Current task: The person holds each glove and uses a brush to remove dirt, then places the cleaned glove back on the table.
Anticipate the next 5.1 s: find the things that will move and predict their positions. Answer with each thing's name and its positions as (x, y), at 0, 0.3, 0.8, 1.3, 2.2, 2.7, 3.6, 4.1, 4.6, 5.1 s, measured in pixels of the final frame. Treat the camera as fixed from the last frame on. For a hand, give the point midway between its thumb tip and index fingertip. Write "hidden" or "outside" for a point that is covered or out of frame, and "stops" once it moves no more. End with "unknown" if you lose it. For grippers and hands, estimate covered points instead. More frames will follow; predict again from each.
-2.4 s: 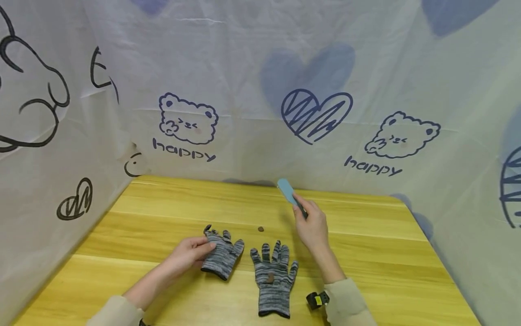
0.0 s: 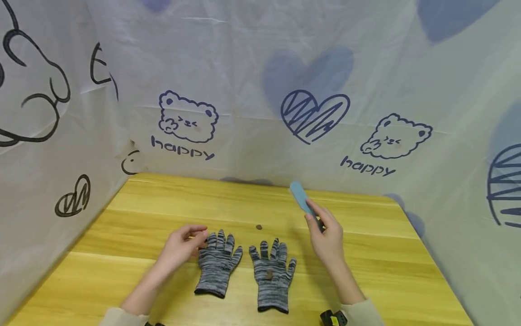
light blue brush: (305, 204) (313, 213) (313, 230) (310, 229) (309, 230) (310, 229) (309, 229) (303, 220) (286, 215) (284, 212)
gray striped knit glove: (273, 276) (273, 276) (273, 276) (275, 282) (270, 280) (266, 268) (268, 262) (268, 241) (273, 218) (274, 214)
small brown dirt clump: (269, 274) (269, 274) (269, 274) (272, 278) (268, 275) (264, 262) (267, 254) (266, 231) hidden hidden
left hand: (210, 227) (235, 238) (258, 260) (262, 265) (262, 263) (257, 253) (257, 245) (255, 227) (261, 205) (263, 201)
right hand: (303, 205) (310, 213) (311, 228) (308, 228) (307, 228) (308, 228) (307, 227) (300, 222) (287, 214) (285, 211)

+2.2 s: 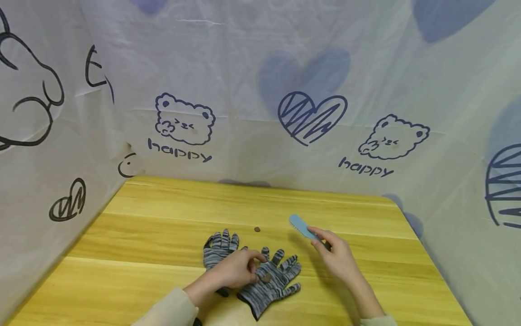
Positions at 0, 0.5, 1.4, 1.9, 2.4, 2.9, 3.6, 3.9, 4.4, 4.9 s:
light blue brush: (308, 232) (308, 231) (307, 231) (301, 223) (284, 217) (282, 214) (295, 209) (285, 213) (293, 212) (287, 213)
gray striped knit glove: (269, 283) (265, 271) (266, 265) (266, 244) (271, 220) (272, 217) (272, 214) (273, 218) stops
small brown dirt clump: (266, 278) (262, 265) (265, 257) (264, 233) hidden hidden (268, 203) (271, 204) (275, 205) hidden
left hand: (260, 266) (255, 256) (255, 248) (253, 229) (259, 208) (261, 204) (258, 204) (262, 207) stops
right hand: (306, 230) (306, 230) (305, 230) (298, 224) (285, 217) (283, 214) (294, 210) (287, 214) (293, 211) (288, 213)

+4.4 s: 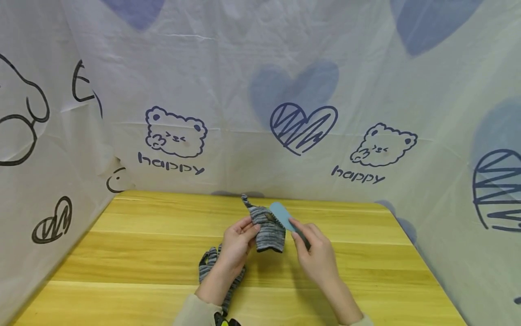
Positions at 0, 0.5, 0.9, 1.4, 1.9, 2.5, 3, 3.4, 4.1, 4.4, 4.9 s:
light blue brush: (288, 223) (283, 225) (279, 227) (284, 226) (286, 225) (290, 225) (292, 223) (288, 225) (293, 224) (280, 228) (278, 230)
gray striped knit glove: (268, 228) (270, 229) (270, 231) (267, 228) (267, 228) (261, 224) stops
left hand: (256, 218) (257, 220) (260, 220) (254, 218) (252, 218) (250, 215) (247, 215) stops
right hand: (288, 222) (283, 225) (281, 227) (286, 226) (286, 224) (290, 224) (291, 222) (288, 226) (291, 224) (280, 228) (278, 230)

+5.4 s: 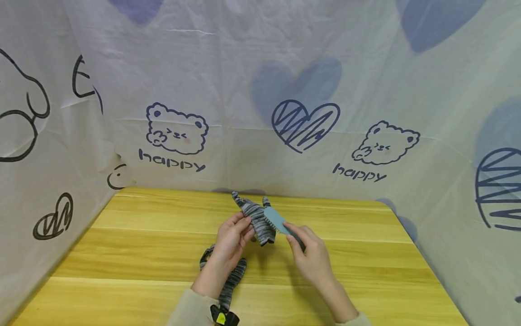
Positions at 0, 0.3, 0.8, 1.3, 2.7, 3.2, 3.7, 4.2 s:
light blue brush: (282, 225) (290, 223) (276, 229) (279, 226) (276, 227) (280, 225) (289, 223) (294, 218)

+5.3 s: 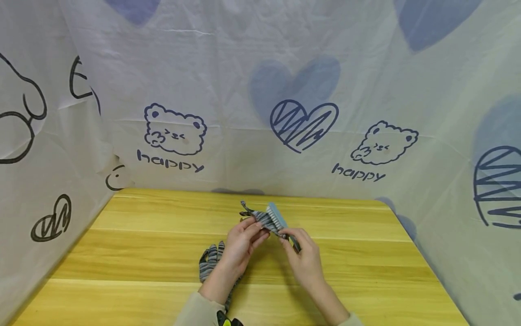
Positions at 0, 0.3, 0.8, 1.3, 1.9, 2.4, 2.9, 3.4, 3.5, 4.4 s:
light blue brush: (282, 225) (290, 219) (308, 214) (299, 216) (291, 222) (296, 216) (276, 225) (276, 227) (277, 226) (289, 221)
gray striped knit glove: (264, 220) (272, 222) (290, 214) (280, 222) (270, 225) (262, 219) stops
left hand: (256, 218) (263, 217) (276, 229) (274, 228) (264, 219) (255, 215) (256, 214) (255, 214) (255, 213) (250, 217)
right hand: (277, 232) (286, 226) (303, 219) (295, 222) (287, 226) (296, 216) (275, 228) (275, 229) (277, 228) (287, 222)

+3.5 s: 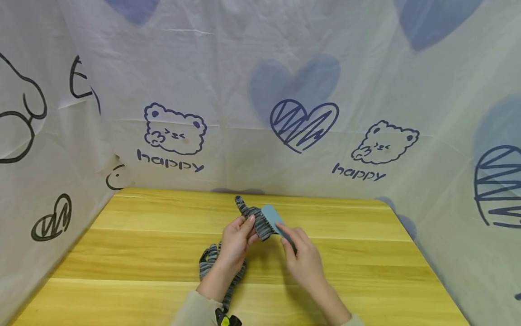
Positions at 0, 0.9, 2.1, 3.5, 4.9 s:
light blue brush: (277, 225) (289, 221) (276, 228) (280, 227) (291, 223)
right hand: (277, 228) (286, 222) (276, 230) (279, 228) (288, 223)

